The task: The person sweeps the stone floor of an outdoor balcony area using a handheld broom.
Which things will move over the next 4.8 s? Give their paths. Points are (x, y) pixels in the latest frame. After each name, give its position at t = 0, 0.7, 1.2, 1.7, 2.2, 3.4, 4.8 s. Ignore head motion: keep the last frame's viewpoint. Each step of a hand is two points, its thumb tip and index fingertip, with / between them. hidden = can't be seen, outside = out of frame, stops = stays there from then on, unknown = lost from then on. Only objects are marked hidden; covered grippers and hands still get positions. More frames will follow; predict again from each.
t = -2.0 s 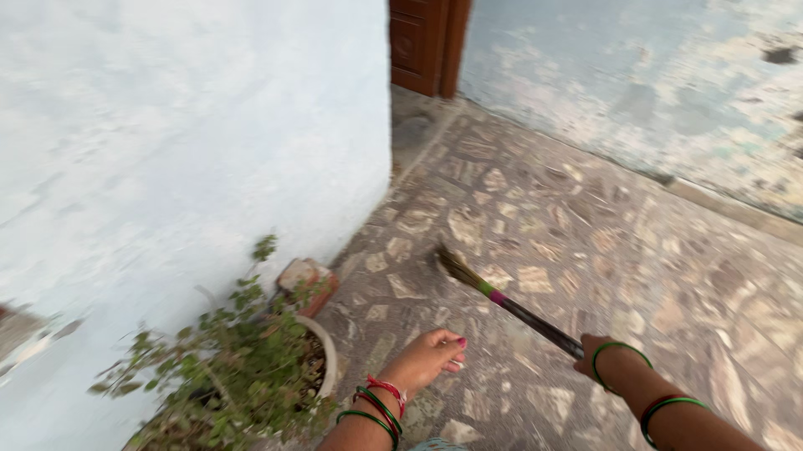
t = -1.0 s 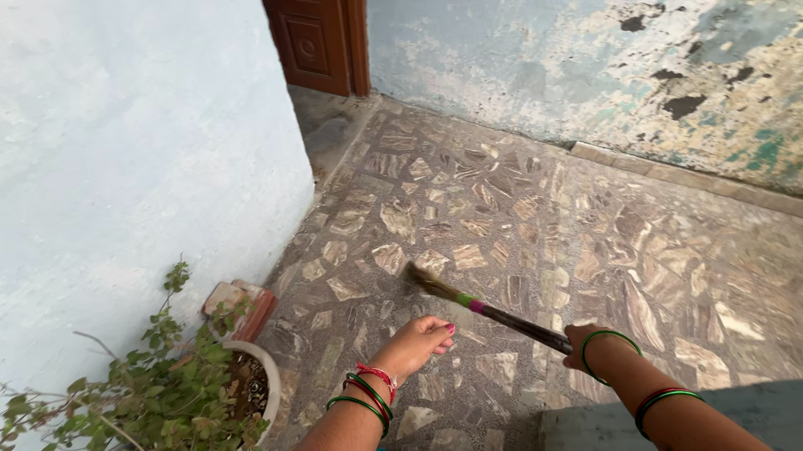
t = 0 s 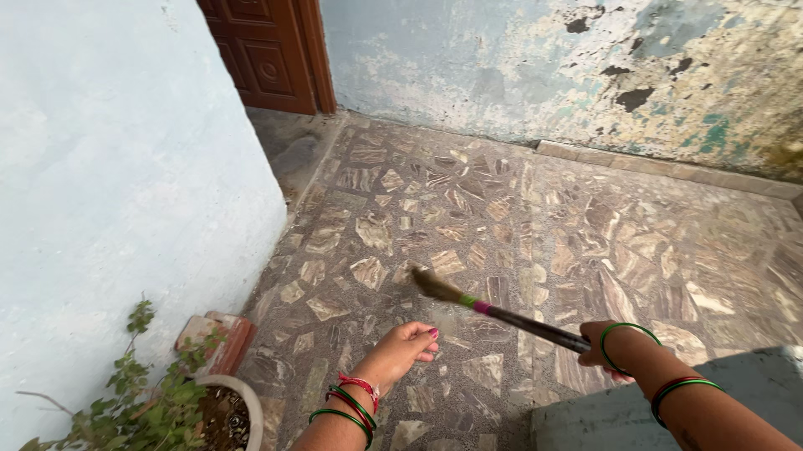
grass broom with black and pink handle: (507, 317) (543, 334) (538, 359) (556, 320) (568, 358) (489, 332) (426, 300)
left hand: (433, 333)/(434, 336) (437, 331)/(439, 335) (445, 330)/(448, 336) (445, 336)/(445, 342) (446, 334)/(448, 339) (395, 342)/(398, 348) (321, 300)/(331, 303)
right hand: (581, 360)/(587, 352) (612, 376)/(622, 365) (636, 382)/(633, 366) (638, 366)/(640, 353) (669, 379)/(666, 368) (558, 364)/(569, 357) (497, 337)/(502, 317)

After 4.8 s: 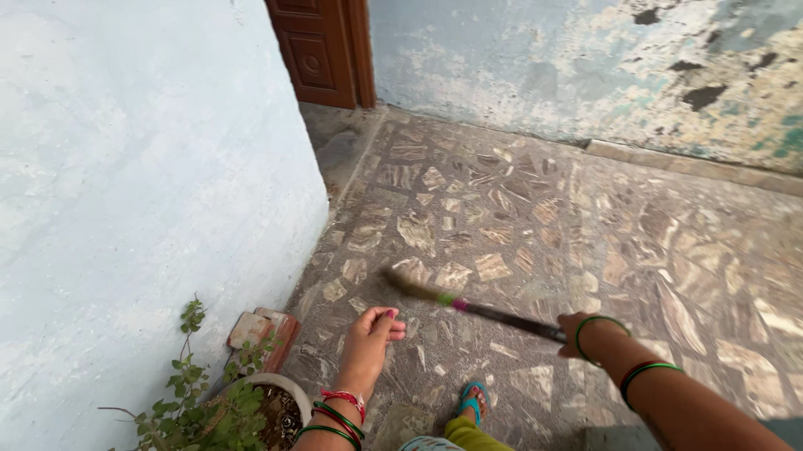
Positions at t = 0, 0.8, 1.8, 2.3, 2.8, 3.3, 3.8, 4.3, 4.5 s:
grass broom with black and pink handle: (484, 312) (504, 247) (454, 239) (392, 266) (417, 221) (413, 263) (464, 237) (482, 270) (516, 268)
left hand: (390, 313)/(399, 316) (412, 263)/(423, 263) (422, 231)/(427, 232) (391, 216)/(397, 219) (378, 221)/(384, 224) (397, 213)/(402, 216) (414, 219)/(419, 222) (429, 219)/(435, 223) (444, 235)/(451, 237)
right hand: (564, 356)/(567, 335) (560, 282)/(572, 274) (523, 258)/(524, 248) (461, 258)/(458, 250) (470, 247)/(474, 238) (475, 271)/(481, 264) (531, 271)/(538, 270) (557, 295)/(566, 287) (573, 312)/(584, 307)

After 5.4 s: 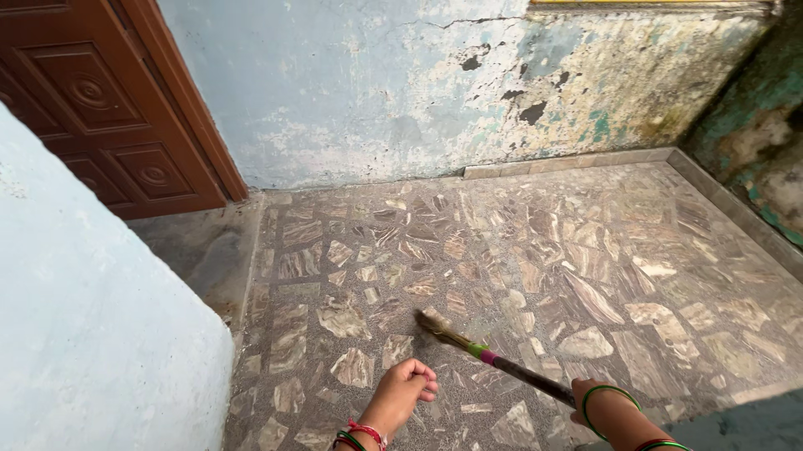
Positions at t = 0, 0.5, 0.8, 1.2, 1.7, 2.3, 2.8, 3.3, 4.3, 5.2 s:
grass broom with black and pink handle: (507, 366) (518, 384) (514, 351) (505, 344) (516, 405) (478, 354) (488, 442) (500, 396) (505, 388) (523, 409)
left hand: (424, 377)/(433, 380) (425, 378)/(432, 383) (433, 366)/(438, 373) (403, 354)/(409, 358) (360, 345)/(366, 352) (373, 351)/(375, 360) (402, 364)/(405, 372) (405, 370)/(407, 377) (370, 352)/(375, 358) (351, 349)/(355, 359)
right hand: (576, 418)/(581, 397) (602, 438)/(608, 413) (599, 428)/(597, 407) (507, 394)/(512, 404) (502, 388)/(501, 394) outside/(538, 448) outside outside (474, 394)/(475, 401) (490, 397)/(487, 401)

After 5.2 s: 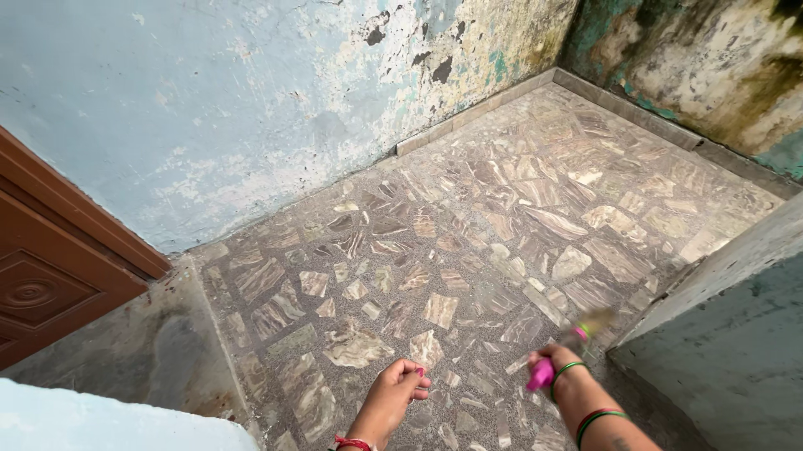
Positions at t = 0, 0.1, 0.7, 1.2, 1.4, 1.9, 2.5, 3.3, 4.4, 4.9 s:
grass broom with black and pink handle: (570, 342) (588, 353) (511, 312) (464, 341) (456, 322) (481, 335) (436, 307) (462, 293) (382, 381) (359, 348)
left hand: (419, 371)/(425, 379) (415, 372)/(423, 379) (406, 369)/(412, 377) (409, 366)/(415, 372) (410, 368)/(416, 374) (407, 371)/(413, 377) (415, 371)/(423, 376) (427, 360)/(433, 362) (376, 426)/(383, 431) (366, 424)/(373, 426)
right hand: (537, 347)/(535, 351) (543, 344)/(539, 349) (508, 347)/(510, 352) (452, 346)/(455, 352) (462, 351)/(462, 355) (477, 347)/(480, 352) (480, 362)/(475, 347) (507, 339)/(500, 322) (437, 334)/(428, 326) (432, 337)/(427, 326)

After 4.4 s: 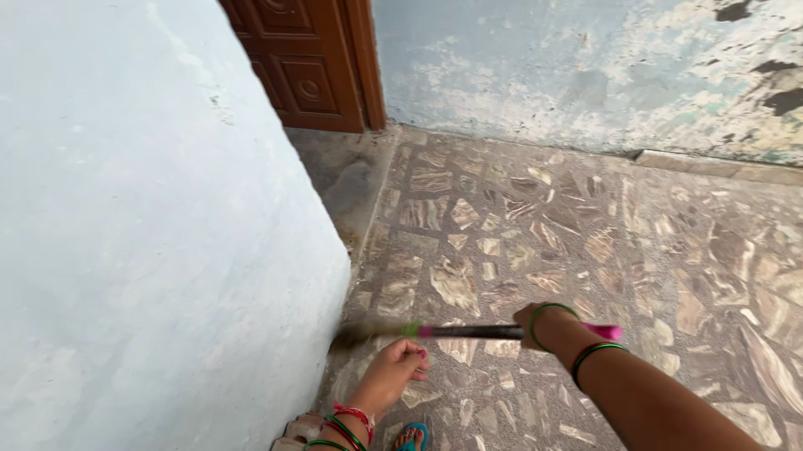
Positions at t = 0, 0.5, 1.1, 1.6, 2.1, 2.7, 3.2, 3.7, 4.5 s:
grass broom with black and pink handle: (454, 332) (459, 294) (529, 317) (515, 350) (594, 360) (513, 313) (448, 246) (476, 238) (435, 246)
left hand: (422, 353)/(424, 361) (417, 345)/(420, 351) (430, 345)/(434, 352) (491, 357)/(491, 365) (507, 364)/(508, 370) (497, 304)/(496, 310) (440, 273)/(440, 277) (455, 248)/(455, 255) (435, 241)/(437, 249)
right hand: (528, 345)/(527, 332) (522, 343)/(527, 332) (572, 374)/(588, 383) (587, 427)/(598, 421) (658, 442)/(673, 443) (623, 325)/(611, 305) (519, 253)/(520, 245) (565, 233)/(564, 226) (496, 273)/(507, 273)

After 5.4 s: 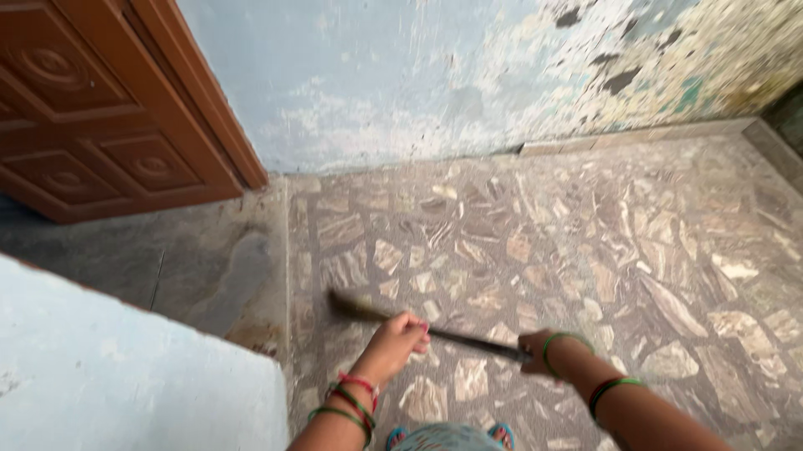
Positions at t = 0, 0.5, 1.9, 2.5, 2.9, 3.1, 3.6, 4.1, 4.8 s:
grass broom with black and pink handle: (439, 333) (487, 291) (449, 306) (401, 254) (400, 223) (409, 244) (410, 209) (408, 261) (411, 256)
left hand: (424, 326)/(426, 330) (413, 322)/(415, 326) (416, 318)/(416, 325) (391, 302)/(392, 305) (391, 261)/(394, 268) (404, 252)/(406, 258) (411, 237)/(412, 242) (402, 246)/(403, 250) (408, 238)/(411, 242)
right hand: (526, 371)/(526, 357) (541, 338)/(550, 333) (550, 304)/(547, 290) (474, 242)/(471, 230) (473, 222)/(475, 211) (489, 217)/(483, 208) (485, 197)/(484, 191) (457, 238)/(458, 232) (464, 243)/(460, 236)

